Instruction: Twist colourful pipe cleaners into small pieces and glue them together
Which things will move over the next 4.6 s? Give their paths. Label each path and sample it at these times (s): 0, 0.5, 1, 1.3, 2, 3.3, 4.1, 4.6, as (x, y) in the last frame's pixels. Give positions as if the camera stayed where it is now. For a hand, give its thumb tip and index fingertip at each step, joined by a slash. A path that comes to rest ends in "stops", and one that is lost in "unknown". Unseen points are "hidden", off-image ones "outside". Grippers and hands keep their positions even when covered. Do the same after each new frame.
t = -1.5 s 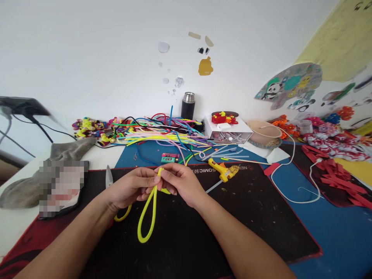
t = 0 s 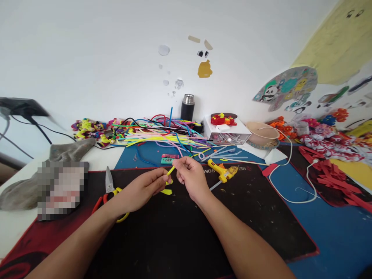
yellow pipe cleaner: (169, 173) (176, 166) (177, 165) (176, 165) (175, 167) (165, 191) (164, 178) (164, 173)
left hand: (171, 176)/(168, 186) (168, 174)/(169, 181) (167, 172)/(167, 178) (166, 171)/(163, 177) (165, 173)/(161, 185) (173, 185)/(173, 193) (169, 179)/(162, 194) (168, 174)/(164, 189)
right hand: (172, 159)/(177, 168) (188, 149)/(191, 160) (191, 148)/(193, 158) (190, 148)/(193, 158) (190, 149)/(193, 159) (171, 160)/(175, 170) (168, 163)/(172, 172) (167, 164)/(165, 171)

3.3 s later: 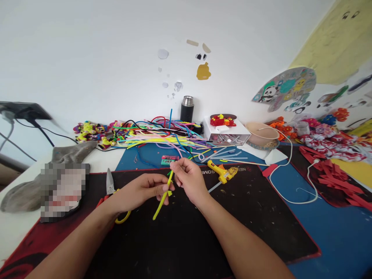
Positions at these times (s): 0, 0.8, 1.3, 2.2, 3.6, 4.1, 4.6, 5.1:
yellow pipe cleaner: (165, 192) (164, 179) (164, 174) (164, 166) (158, 173) (157, 175) (156, 177) (158, 174)
left hand: (172, 186)/(172, 194) (169, 180)/(162, 195) (168, 175)/(164, 190) (154, 161)/(157, 162) (160, 170)/(166, 169) (160, 173)/(165, 172) (160, 177)/(164, 179) (164, 172)/(158, 182)
right hand: (170, 162)/(175, 171) (168, 164)/(172, 173) (166, 165)/(165, 173) (171, 161)/(173, 170) (156, 178)/(162, 187) (155, 181)/(158, 188) (152, 184)/(158, 190) (163, 168)/(166, 176)

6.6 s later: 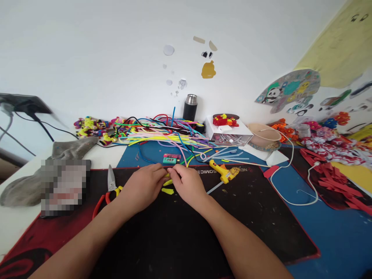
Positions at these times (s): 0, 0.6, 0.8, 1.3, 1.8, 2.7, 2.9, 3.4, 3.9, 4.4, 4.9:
yellow pipe cleaner: (167, 174) (169, 169) (169, 170) (169, 170) (168, 169) (167, 169) (167, 168) (170, 167) stops
left hand: (166, 176)/(167, 181) (166, 165)/(167, 174) (167, 168)/(163, 177) (167, 169)/(166, 176) (167, 169)/(169, 172) (166, 168)/(166, 168) (165, 167)/(166, 167) (168, 169)/(171, 167) (165, 169)/(168, 171) (165, 173)/(167, 171) (166, 172)/(162, 181)
right hand: (169, 170)/(173, 181) (177, 162)/(175, 172) (177, 162)/(175, 173) (176, 162)/(175, 173) (176, 163)/(174, 174) (175, 164)/(173, 174) (175, 163)/(173, 173) (178, 160)/(176, 172) (178, 160)/(177, 174) (178, 161)/(180, 176) (178, 161)/(183, 178)

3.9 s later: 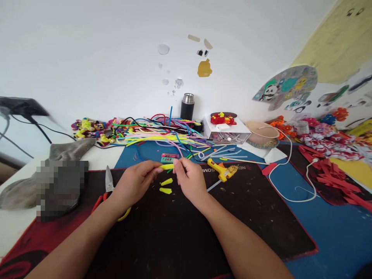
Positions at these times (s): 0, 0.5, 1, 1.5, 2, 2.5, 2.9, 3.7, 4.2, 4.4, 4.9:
left hand: (161, 169)/(165, 170) (162, 173)/(164, 171) (163, 171)/(159, 181) (165, 170)/(158, 181) (161, 167)/(154, 183) (165, 176)/(161, 177) (161, 173)/(158, 181) (164, 167)/(152, 185) (163, 169)/(151, 185) (163, 166)/(151, 183) (161, 169)/(157, 181)
right hand: (174, 160)/(174, 173) (174, 160)/(177, 175) (174, 160)/(179, 177) (175, 160)/(179, 177) (174, 160)/(179, 178) (176, 158)/(180, 176) (175, 158)/(180, 177) (173, 159)/(171, 175) (171, 161)/(170, 175) (168, 164)/(170, 179) (172, 159)/(175, 177)

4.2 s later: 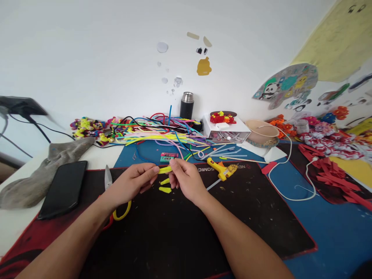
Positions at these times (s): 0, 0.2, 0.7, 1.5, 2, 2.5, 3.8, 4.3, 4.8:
left hand: (162, 168)/(151, 184) (162, 165)/(150, 182) (160, 168)/(156, 180) (166, 172)/(166, 175) (164, 173)/(161, 182) (165, 173)/(160, 184) (163, 170)/(158, 184) (166, 171)/(168, 174) (165, 173)/(163, 183)
right hand: (170, 160)/(170, 174) (167, 163)/(169, 178) (171, 158)/(174, 176) (170, 159)/(174, 176) (165, 165)/(167, 180) (162, 168)/(165, 181) (167, 163)/(173, 180) stops

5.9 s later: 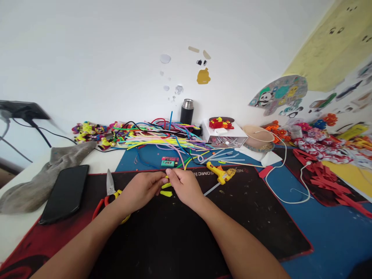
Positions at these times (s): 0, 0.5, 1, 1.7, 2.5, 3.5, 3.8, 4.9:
yellow pipe cleaner: (167, 177) (167, 173) (167, 172) (165, 173) (161, 169) (162, 169) (162, 170) (164, 168)
left hand: (168, 178)/(160, 191) (162, 177)/(168, 172) (164, 170)/(160, 184) (163, 169)/(157, 181) (165, 169)/(166, 167) (158, 169)/(161, 166) (158, 171)/(161, 168) (162, 169)/(164, 165)
right hand: (167, 170)/(173, 184) (172, 165)/(178, 181) (172, 164)/(178, 181) (170, 165)/(176, 183) (169, 165)/(173, 183) (164, 173)/(166, 173) (164, 173)/(165, 171) (167, 168)/(167, 168)

